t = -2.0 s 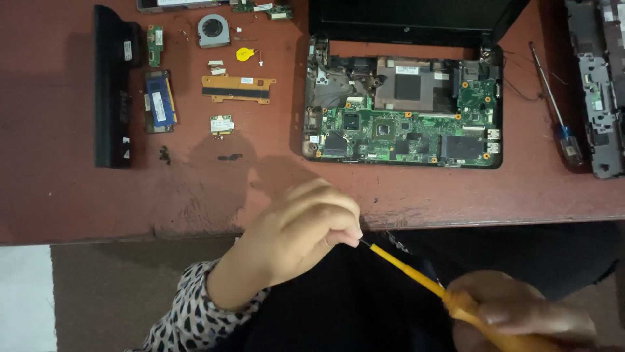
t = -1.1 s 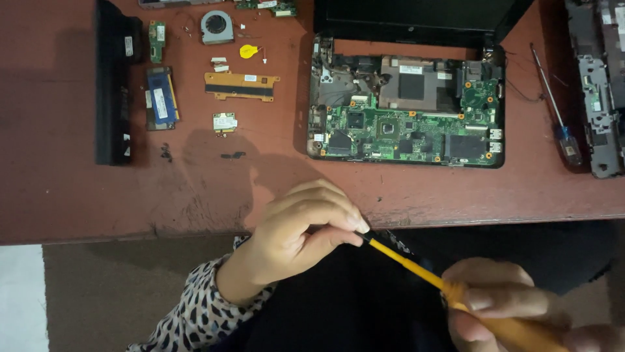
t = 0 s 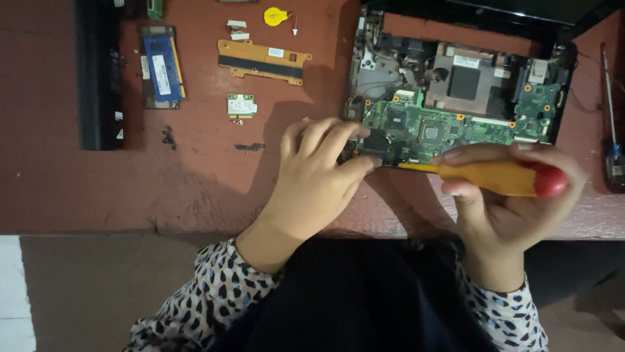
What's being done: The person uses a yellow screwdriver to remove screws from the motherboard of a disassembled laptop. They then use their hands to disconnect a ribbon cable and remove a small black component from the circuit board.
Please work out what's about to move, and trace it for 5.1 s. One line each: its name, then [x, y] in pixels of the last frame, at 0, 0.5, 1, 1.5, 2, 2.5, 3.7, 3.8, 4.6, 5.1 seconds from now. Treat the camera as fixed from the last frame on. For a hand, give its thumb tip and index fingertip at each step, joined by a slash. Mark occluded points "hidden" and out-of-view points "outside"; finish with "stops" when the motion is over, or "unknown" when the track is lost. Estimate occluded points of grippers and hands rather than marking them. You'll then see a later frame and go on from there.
yellow screwdriver with red cap: [480, 175] [472, 172] [464, 162] [452, 164] [460, 166] [455, 150] [467, 169] [469, 167] [468, 166] [461, 166]
right hand: [451, 181]/[518, 150] [441, 174]/[504, 146] [425, 169]/[492, 136] [421, 171]/[411, 156] [408, 161]/[457, 142] [433, 163]/[446, 130] [408, 164]/[493, 126] [412, 156]/[486, 134] [420, 161]/[486, 140] [422, 170]/[488, 134]

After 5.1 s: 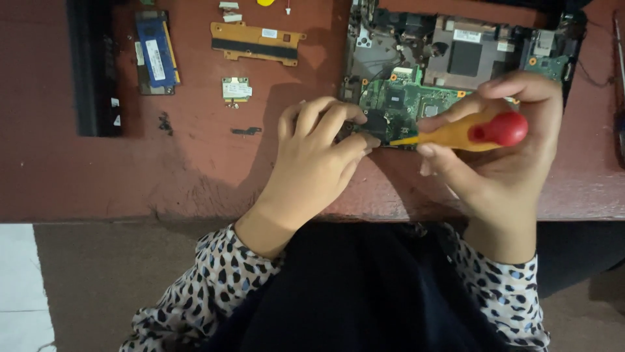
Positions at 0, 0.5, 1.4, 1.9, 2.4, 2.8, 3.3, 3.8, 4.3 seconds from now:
yellow screwdriver with red cap: [459, 135] [453, 131] [451, 150] [443, 143] [450, 129] [450, 143] [445, 129] [463, 123] [439, 139]
right hand: [419, 142]/[487, 98] [407, 145]/[469, 106] [414, 158]/[463, 103] [400, 145]/[448, 112] [423, 143]/[456, 107] [394, 154]/[439, 104] [420, 142]/[455, 77] [415, 129]/[412, 120] [394, 153]/[414, 133]

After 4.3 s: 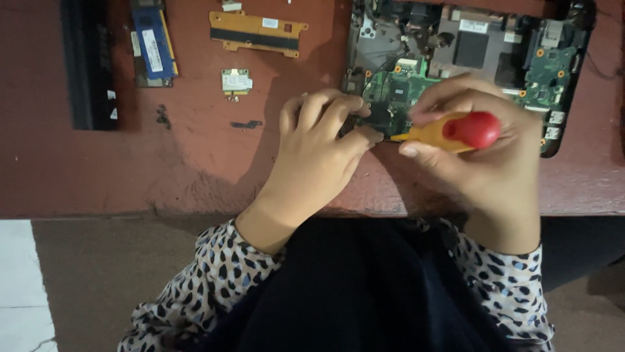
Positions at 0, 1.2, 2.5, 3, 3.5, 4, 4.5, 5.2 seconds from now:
yellow screwdriver with red cap: [445, 133] [457, 117] [459, 120] [457, 125] [475, 127] [574, 160] [572, 166] [475, 200]
small black metal bracket: [246, 124] [246, 124] [246, 124] [246, 124] [246, 124] [250, 121] [253, 118] [251, 111]
left hand: [367, 135]/[376, 137] [366, 135]/[373, 137] [366, 140]/[373, 139] [370, 140]/[372, 138] [369, 139]/[367, 141] [359, 143]/[361, 128] [235, 130]/[242, 127] [231, 112]/[241, 114]
right hand: [399, 147]/[419, 126] [411, 131]/[464, 99] [409, 128]/[462, 96] [408, 138]/[466, 100] [409, 124]/[490, 93] [600, 151]/[596, 136] [583, 151]/[593, 149] [463, 203]/[469, 194]

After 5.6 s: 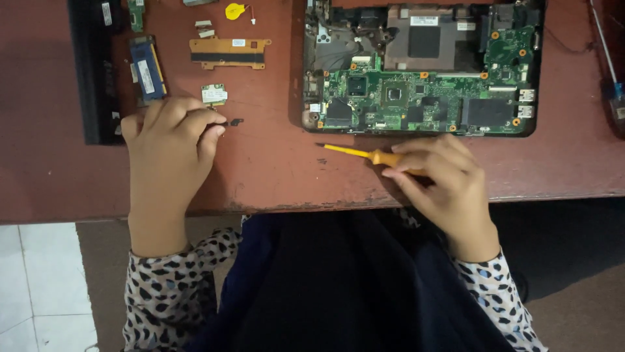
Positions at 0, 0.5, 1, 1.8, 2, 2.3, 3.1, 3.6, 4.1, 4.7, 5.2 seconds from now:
yellow screwdriver with red cap: [385, 158] [378, 154] [343, 147] stops
small black metal bracket: [231, 122] [271, 115] [352, 121] [478, 132] [479, 131] [479, 130] [482, 128] [482, 127] [485, 127] [481, 129] [476, 133]
left hand: [217, 125]/[220, 124] [255, 119]/[260, 112] [462, 121]/[459, 130] [457, 128]/[461, 135] [461, 128]/[461, 132] [462, 127]/[462, 132] [461, 128]/[464, 135] [458, 130]/[461, 135] [467, 130]/[477, 131] [467, 128]/[462, 133] [461, 141]/[463, 133]
right hand: [383, 173]/[394, 169] [385, 169]/[394, 166] [530, 132]/[531, 127] [518, 128]/[491, 128] [517, 129]/[493, 129] [521, 125]/[492, 127] [511, 120]/[491, 123] [516, 122]/[492, 124] [513, 123]/[491, 126] [506, 126]/[490, 128] [504, 128]/[494, 127]

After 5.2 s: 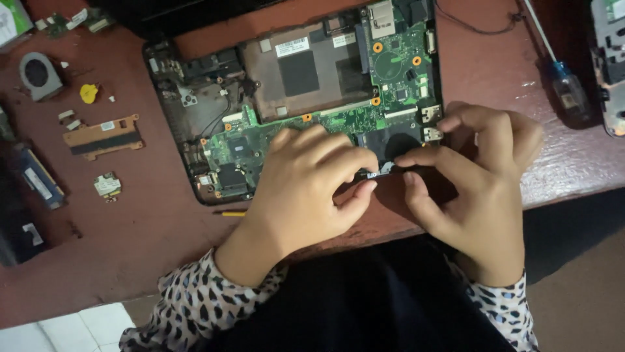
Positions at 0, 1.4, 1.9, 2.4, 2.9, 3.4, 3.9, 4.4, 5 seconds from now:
small black metal bracket: [381, 170] [378, 174] [373, 173] [370, 170] [370, 170] [374, 168] [373, 169] [368, 173] [370, 177]
left hand: [369, 179]/[368, 172] [364, 161]/[358, 181] [352, 155]/[351, 177] [362, 154]/[350, 177] [363, 163]/[351, 174] [357, 155]/[349, 173] [346, 164]/[351, 176] [347, 158]/[338, 190] [355, 167]/[353, 179]
right hand: [403, 168]/[402, 158] [382, 175]/[392, 170] [386, 174]/[384, 175] [388, 170]/[381, 172] [386, 171]/[384, 166] [385, 175]/[397, 166] [385, 177]/[396, 166] [384, 176]/[381, 175] [385, 180]/[383, 174]

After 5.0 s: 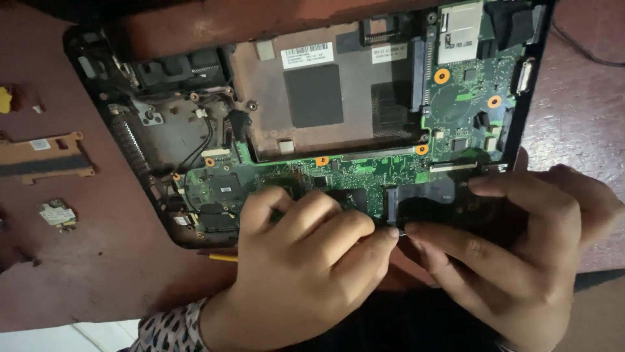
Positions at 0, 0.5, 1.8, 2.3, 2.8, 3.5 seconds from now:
yellow screwdriver with red cap: [231, 258] [231, 258] [231, 258] [231, 258] outside outside
left hand: [385, 223]/[382, 241] [369, 213]/[371, 248] [323, 320]/[313, 317] [78, 281]/[75, 264] [105, 228]/[116, 225] outside
right hand: [419, 232]/[415, 220] [422, 230]/[417, 226] [388, 248]/[412, 218] [365, 240]/[372, 226] outside/[387, 328] outside

